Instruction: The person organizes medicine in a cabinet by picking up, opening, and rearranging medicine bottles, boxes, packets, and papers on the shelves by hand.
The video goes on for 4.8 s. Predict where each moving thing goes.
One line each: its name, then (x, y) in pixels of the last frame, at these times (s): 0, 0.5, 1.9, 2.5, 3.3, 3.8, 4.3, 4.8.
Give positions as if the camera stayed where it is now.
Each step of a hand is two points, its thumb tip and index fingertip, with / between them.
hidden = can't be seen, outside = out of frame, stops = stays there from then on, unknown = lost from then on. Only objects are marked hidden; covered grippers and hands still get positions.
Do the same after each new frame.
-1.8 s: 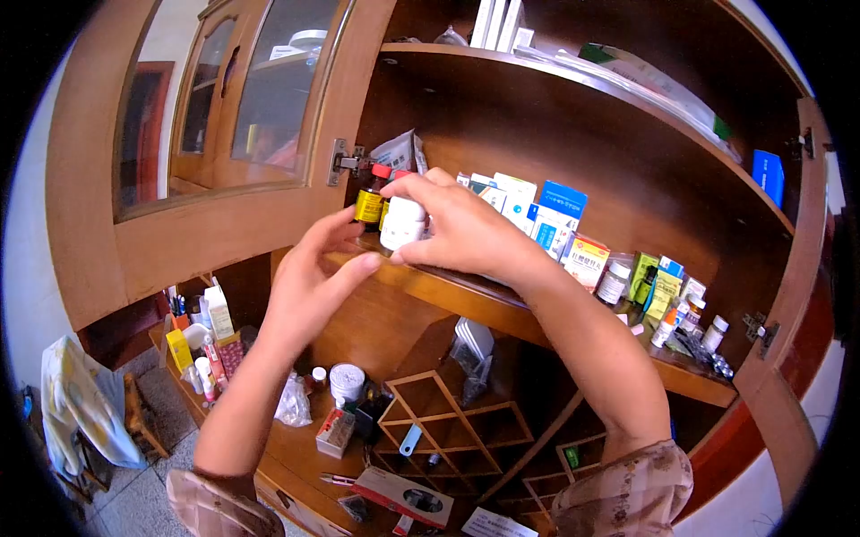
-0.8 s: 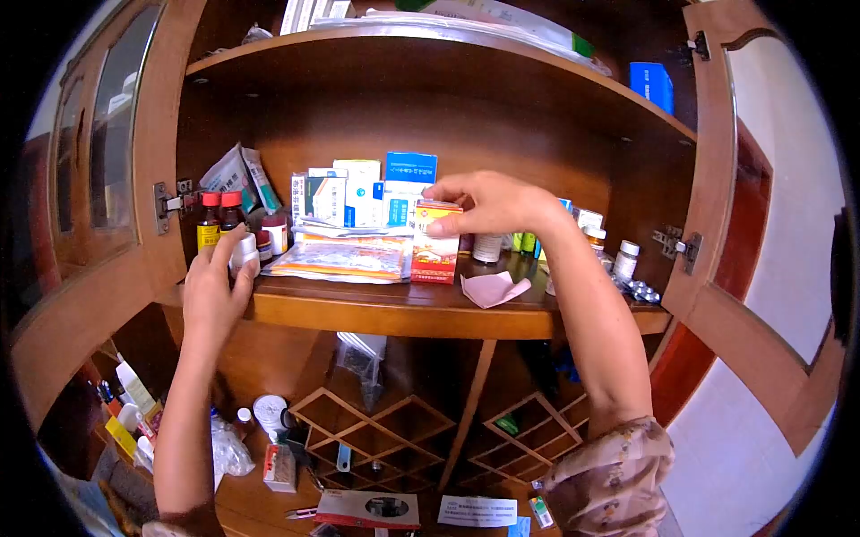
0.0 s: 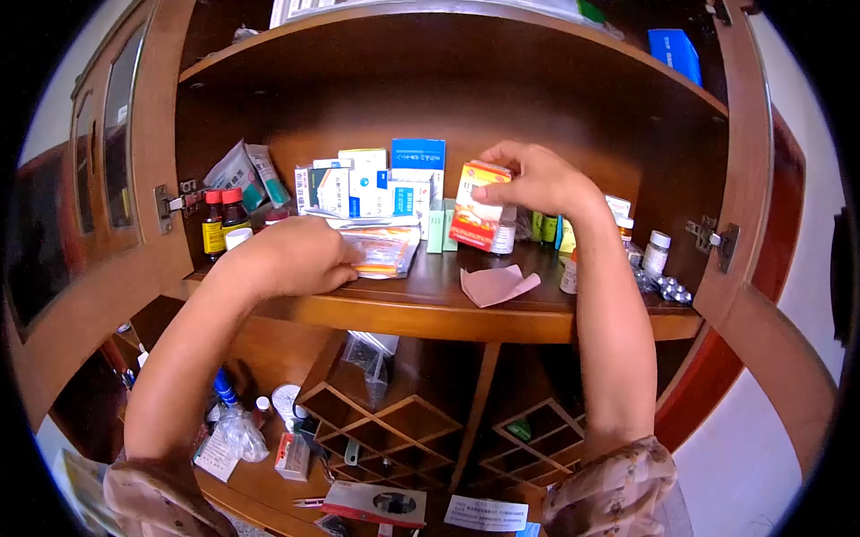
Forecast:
small white pill bottle: (238, 240) (238, 240) (275, 242) (296, 233) stops
red, orange and white medicine box: (480, 205) (476, 199) (464, 228) (467, 228) (479, 227) stops
orange and white plastic medicine packet: (376, 251) (391, 250) (349, 245) stops
left hand: (346, 272)/(347, 268) (357, 271)/(350, 266) (268, 252)/(264, 225) (284, 236)/(280, 217) (204, 460)/(199, 455) (175, 430)/(163, 428) (185, 450)/(165, 447) (186, 451)/(174, 453)
right hand: (479, 200)/(485, 166) (474, 191)/(484, 160) (460, 219)/(464, 190) (460, 219)/(462, 189) (448, 137)/(453, 132) (462, 132)/(468, 129) (469, 117)/(468, 122) (483, 131)/(487, 131)

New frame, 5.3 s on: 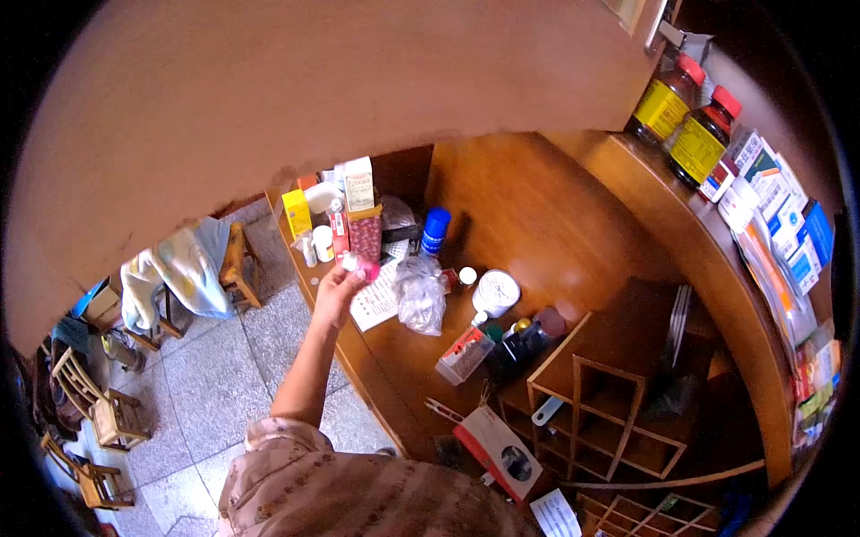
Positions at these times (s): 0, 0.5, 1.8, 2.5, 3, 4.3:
small pink bottle with white cap: (360, 266) (468, 336) (539, 410) (764, 121) (727, 130) (715, 133)
left hand: (360, 274)/(363, 261) (447, 351)/(483, 314) (538, 448)/(541, 384) (495, 401)/(504, 363) (430, 389)/(437, 373) (419, 392)/(420, 380)

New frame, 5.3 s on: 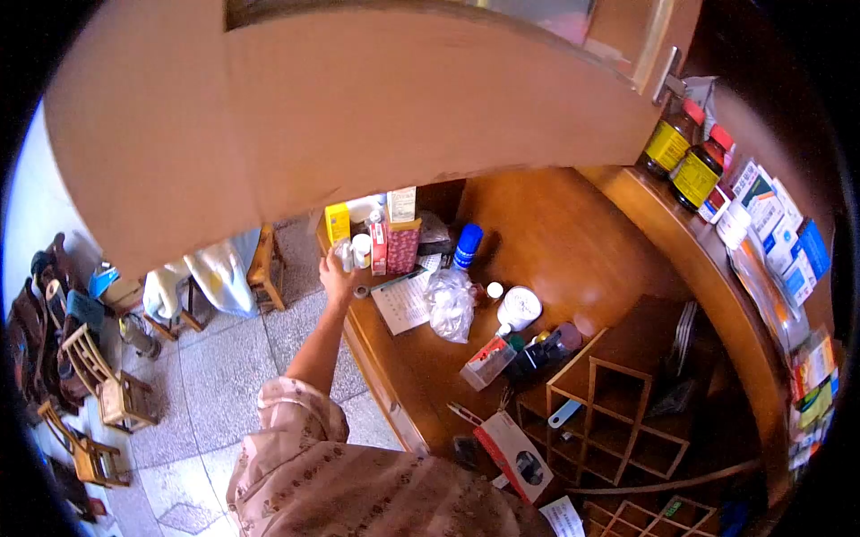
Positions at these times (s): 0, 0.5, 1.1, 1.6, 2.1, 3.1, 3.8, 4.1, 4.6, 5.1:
white bottle with yellow and red label: (361, 251) (365, 246) (387, 262) (442, 301) (526, 420) (584, 419) (520, 450) (513, 471) stops
white screw cap: (361, 243) (365, 240) (383, 251) (428, 279) (526, 391) (582, 402) (521, 452) (513, 475) (508, 484) (513, 477)
small white dropper bottle with blue label: (345, 255) hidden hidden (416, 321) (481, 404) (446, 356) (441, 363) stops
left hand: (356, 269)/(332, 249) (367, 258)/(360, 225) (364, 252)/(361, 234) (410, 315)/(433, 276) (467, 402)/(521, 350) (449, 366)/(448, 341) (524, 452)/(538, 400) (518, 463)/(529, 419) (508, 458)/(516, 426) (505, 450)/(507, 425)

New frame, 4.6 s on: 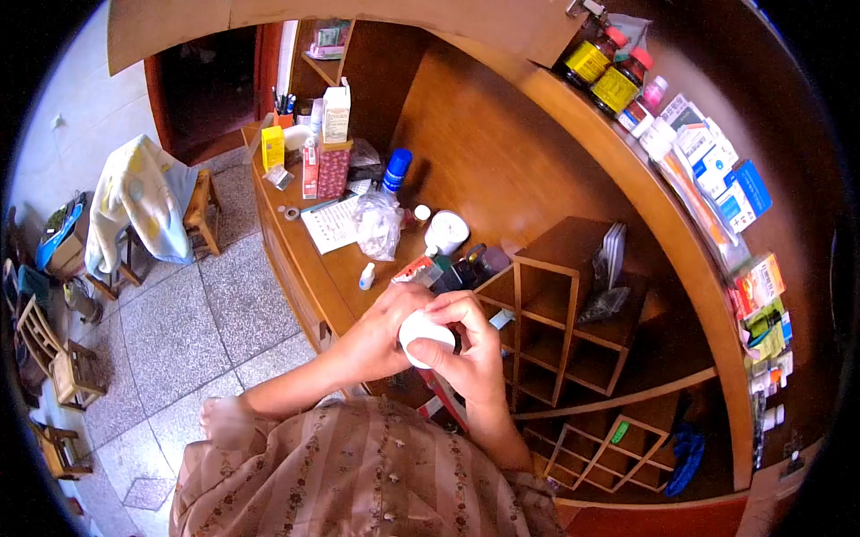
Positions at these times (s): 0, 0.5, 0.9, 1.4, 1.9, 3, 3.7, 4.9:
white bottle with yellow and red label: (426, 341) (428, 337) (426, 312) (445, 321) (422, 324) (400, 352) (401, 347) (366, 348)
white screw cap: (426, 341) (428, 336) (453, 309) (438, 332) (440, 321) (421, 350) (478, 347) (432, 343)
left hand: (431, 348)/(437, 305) (429, 340)/(428, 307) (413, 333)/(412, 284) (422, 351)/(426, 300) (424, 339)/(420, 296) (404, 385)/(417, 340) (405, 362)/(421, 315) (381, 366)/(381, 304)
right hand: (411, 345)/(431, 322) (413, 339)/(427, 315) (469, 306)/(455, 281) (478, 285)/(437, 291) (421, 318)/(439, 294) (432, 371)/(414, 350) (455, 377)/(494, 327) (425, 379)/(445, 319)

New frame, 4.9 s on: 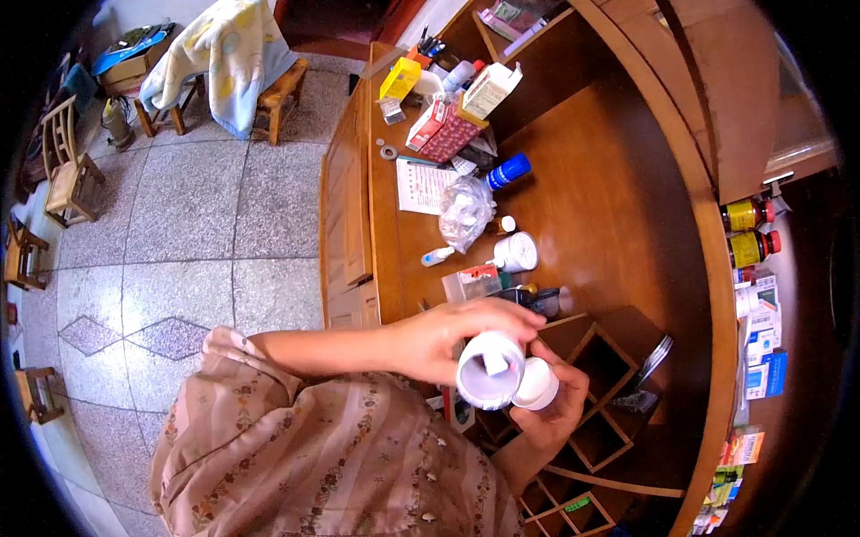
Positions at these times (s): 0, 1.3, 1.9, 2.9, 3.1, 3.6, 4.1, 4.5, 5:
white bottle with yellow and red label: (490, 369) (478, 364) (510, 349) (802, 325) (808, 305) (778, 270) (773, 277) (773, 275) (772, 267)
white screw cap: (535, 384) (520, 371) (558, 361) (816, 327) (819, 304) (791, 262) (787, 270) (787, 269) (786, 259)
left hand: (492, 391)/(533, 338) (460, 396)/(497, 367) (494, 375)/(524, 331) (634, 385)/(677, 301) (562, 357)/(599, 301) (513, 332)/(535, 302) (511, 337)/(527, 318) (507, 336)/(521, 316) (498, 340)/(509, 319)
right hand: (512, 413)/(555, 368) (520, 395)/(525, 355) (541, 391)/(566, 342) (813, 336)/(819, 310) (817, 301)/(822, 299) (792, 256)/(794, 262) (787, 261)/(788, 266) (782, 264)/(787, 263) (782, 254)/(786, 256)

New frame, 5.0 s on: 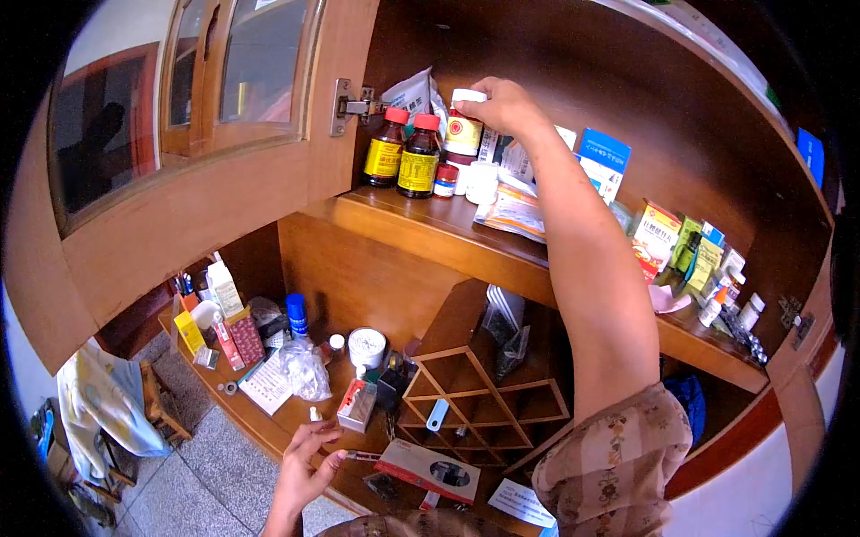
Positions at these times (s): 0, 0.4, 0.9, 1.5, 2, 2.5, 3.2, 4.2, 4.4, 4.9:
yellow medicine box: (189, 333) (189, 333) (189, 333) (189, 333) (189, 333) (189, 333) hidden (384, 428) (449, 428) (553, 267)
left hand: (344, 455)/(337, 437) (336, 450)/(332, 433) (244, 406)/(254, 412) (209, 350)/(207, 348) (192, 346)/(180, 350) (190, 330)/(175, 304) (175, 323)/(164, 317) (402, 489)/(445, 415) (477, 505)/(557, 424) (705, 396)/(700, 200)
right hand: (456, 107)/(472, 96) (478, 60)/(505, 46) (497, 8)/outside (635, 441)/(642, 421) (626, 444)/(635, 430) (611, 466)/(621, 448) (525, 430)/(534, 416) (465, 516)/(505, 430) (535, 521)/(602, 435) (784, 279)/(784, 266)

